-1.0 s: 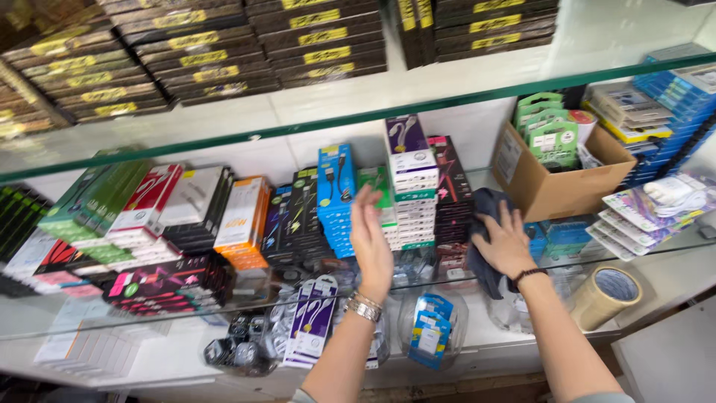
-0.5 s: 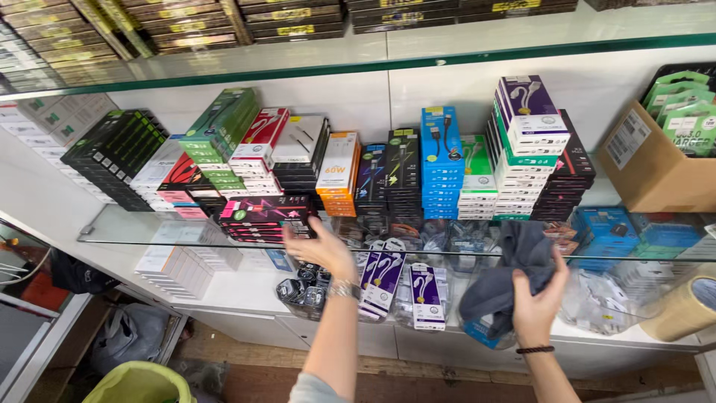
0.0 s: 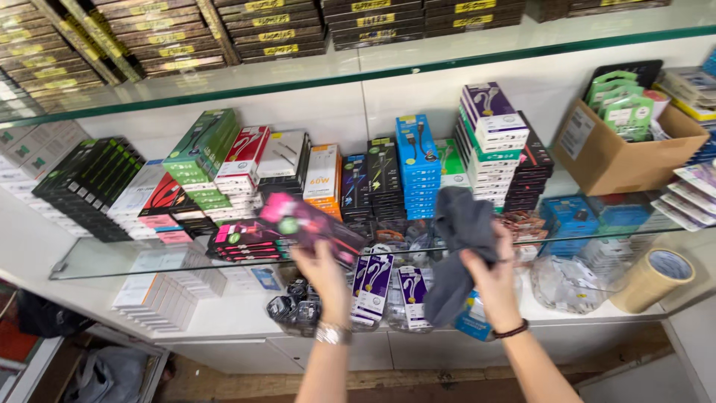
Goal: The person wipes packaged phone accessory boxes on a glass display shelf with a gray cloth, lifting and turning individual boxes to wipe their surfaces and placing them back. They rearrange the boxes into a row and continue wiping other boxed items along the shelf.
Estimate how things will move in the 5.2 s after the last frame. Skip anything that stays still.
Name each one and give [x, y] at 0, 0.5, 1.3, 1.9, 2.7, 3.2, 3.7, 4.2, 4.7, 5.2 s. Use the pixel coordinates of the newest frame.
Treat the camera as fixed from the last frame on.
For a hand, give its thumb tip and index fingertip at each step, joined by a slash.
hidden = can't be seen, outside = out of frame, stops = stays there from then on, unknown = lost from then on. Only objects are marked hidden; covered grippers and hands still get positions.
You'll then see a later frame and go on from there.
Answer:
gray cloth: [459, 252] [498, 246] [487, 241] [590, 228] [584, 241] [580, 236] [492, 267] [463, 249] [476, 257] [485, 215]
black and pink cable box: [313, 227] [457, 241] [444, 221] [530, 192] [523, 133] [530, 133] stops
black and pink cable box: [244, 235] [244, 235] [244, 235] [244, 235] [244, 235] [244, 235] [244, 235] [277, 235] [447, 213] [463, 211]
left hand: [319, 234]/[304, 227] [452, 256]/[448, 248] [426, 217]/[426, 210] [500, 193]/[491, 185] [457, 148]/[447, 138] [451, 169]/[435, 152] [311, 212]/[276, 217] [287, 232]/[269, 236] [440, 217]/[446, 216] [457, 232]/[452, 209]
right hand: [463, 253]/[483, 222] [496, 216]/[515, 193] [480, 246]/[496, 217] [549, 220]/[566, 186] [527, 137]/[518, 136] [542, 210]/[557, 190] [493, 248]/[492, 222] [469, 233]/[476, 200] [475, 219]/[504, 191] [481, 190]/[499, 166]

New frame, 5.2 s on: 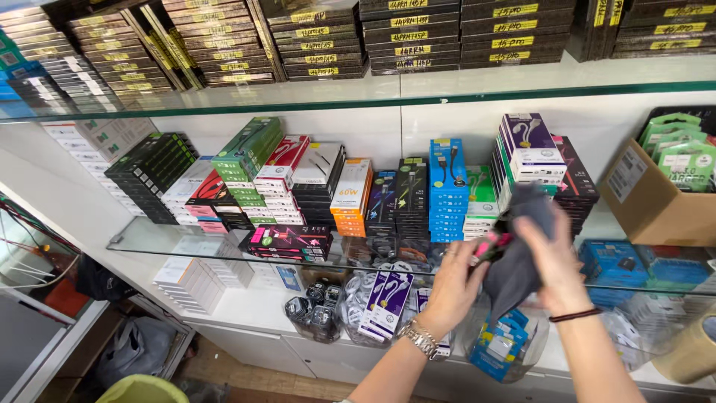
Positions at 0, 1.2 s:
gray cloth: [518, 252] [554, 275]
black and pink cable box: [492, 244] [529, 228]
left hand: [485, 265]/[482, 240] [507, 238]/[514, 228]
right hand: [517, 225]/[541, 202] [532, 257]/[570, 224]

